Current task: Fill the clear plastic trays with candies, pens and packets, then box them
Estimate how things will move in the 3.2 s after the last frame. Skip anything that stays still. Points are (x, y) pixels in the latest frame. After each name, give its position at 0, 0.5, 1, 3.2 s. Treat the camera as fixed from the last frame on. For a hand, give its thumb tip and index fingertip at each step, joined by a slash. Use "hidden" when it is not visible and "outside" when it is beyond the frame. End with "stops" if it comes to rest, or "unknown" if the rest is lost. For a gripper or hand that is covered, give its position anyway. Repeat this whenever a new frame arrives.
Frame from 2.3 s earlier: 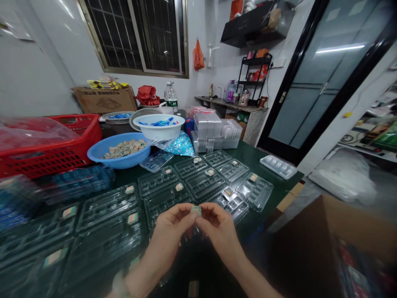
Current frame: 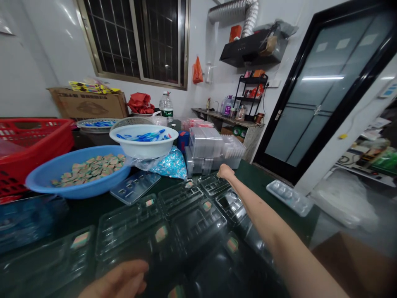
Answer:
white basin of pens: (144, 140) (144, 140) (144, 140) (138, 148)

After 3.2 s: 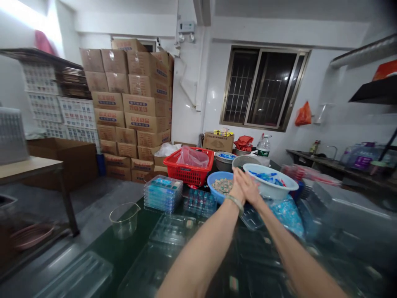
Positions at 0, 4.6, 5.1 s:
white basin of pens: (270, 181) (234, 181) (234, 181)
bunch of blue pens: hidden (229, 178) (230, 158)
left hand: (236, 166)/(242, 168) (237, 180)/(234, 176) (236, 162)/(233, 161)

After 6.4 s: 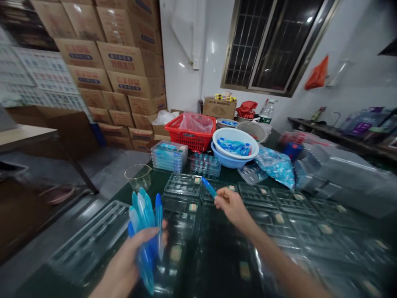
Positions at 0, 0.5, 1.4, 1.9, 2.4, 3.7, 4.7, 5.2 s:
bunch of blue pens: (145, 233) (114, 251) (131, 260) (95, 290) outside outside (177, 277) outside
blue pen: (210, 188) (184, 192) (187, 190) stops
blue pen: hidden hidden (172, 238) (177, 226) (174, 225) stops
blue pen: hidden hidden hidden hidden (169, 254) (134, 278) stops
blue pen: hidden hidden hidden hidden hidden (175, 268) (220, 199) (222, 198)
left hand: (161, 231)/(162, 222) (132, 255)/(138, 241) (146, 252)/(152, 246) (119, 272)/(126, 262) outside outside (195, 290)/(194, 271) (192, 297)/(193, 281)
right hand: (218, 198)/(217, 200) (190, 191)/(190, 192) (178, 218)/(178, 220) (186, 230)/(184, 229) (143, 286)/(148, 292) (159, 296)/outside (223, 204)/(221, 203) (247, 227)/(244, 229)

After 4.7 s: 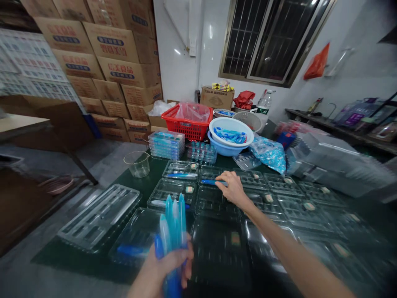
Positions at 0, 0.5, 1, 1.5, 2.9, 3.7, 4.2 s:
bunch of blue pens: (173, 240) (166, 259) (174, 265) (187, 271) (231, 277) (245, 275) (227, 243)
blue pen: hidden (225, 202) (218, 213) (216, 210) stops
blue pen: hidden hidden hidden (207, 247) hidden hidden (248, 269)
blue pen: hidden hidden hidden hidden (297, 272) (354, 279) (354, 279)
left hand: (189, 247)/(188, 236) (186, 253)/(187, 243) (194, 259)/(194, 245) (205, 265)/(207, 260) outside/(250, 290) (261, 276)/(264, 292) (244, 244)/(241, 248)
right hand: (216, 184)/(214, 184) (234, 197)/(232, 200) (228, 215)/(226, 213) (200, 241)/(205, 248) (260, 247)/(257, 257) (265, 268)/(260, 256) (295, 213)/(294, 212)

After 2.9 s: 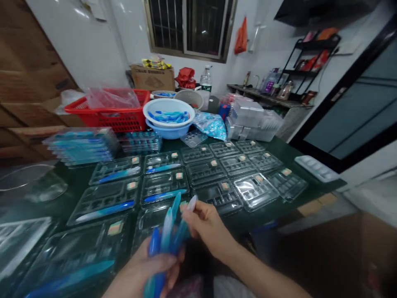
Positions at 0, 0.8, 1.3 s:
bunch of blue pens: (164, 248) (176, 239) (160, 222)
blue pen: (187, 217) (225, 200) (225, 200)
left hand: (180, 255)/(184, 247) (189, 232)/(195, 242) (175, 215)/(179, 218)
right hand: (185, 211)/(187, 219) (195, 223)/(194, 216) (220, 170)/(221, 170)

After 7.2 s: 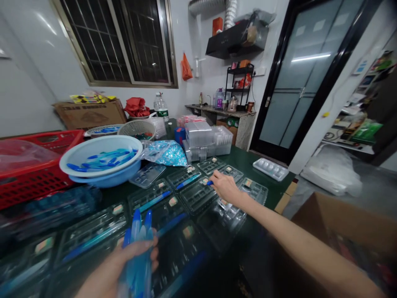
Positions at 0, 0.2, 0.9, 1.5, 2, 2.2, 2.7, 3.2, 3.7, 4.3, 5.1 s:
bunch of blue pens: (138, 255) (129, 261) (163, 251) (164, 254) (188, 251) (189, 245) (195, 248) (195, 252) (189, 251) (193, 241) (206, 258)
blue pen: (211, 182) (206, 193) (206, 199) stops
blue pen: hidden hidden hidden hidden hidden hidden (208, 238) (272, 198) (261, 201) stops
left hand: (156, 242)/(153, 229) (150, 246)/(147, 233) (172, 229)/(173, 227) (173, 233)/(175, 229) (195, 230)/(196, 225) (197, 227)/(198, 221) (203, 232)/(207, 223) (204, 232)/(202, 225) (199, 229)/(198, 224) (200, 219)/(201, 216) (222, 261)/(221, 257)
right hand: (214, 185)/(213, 185) (212, 192)/(209, 193) (179, 245)/(189, 259) (243, 221)/(242, 222) (219, 242)/(222, 252) (206, 253)/(218, 274) (216, 256)/(228, 271) (268, 214)/(278, 230) (259, 200)/(265, 215) (203, 247)/(216, 257) (224, 199)/(226, 205)

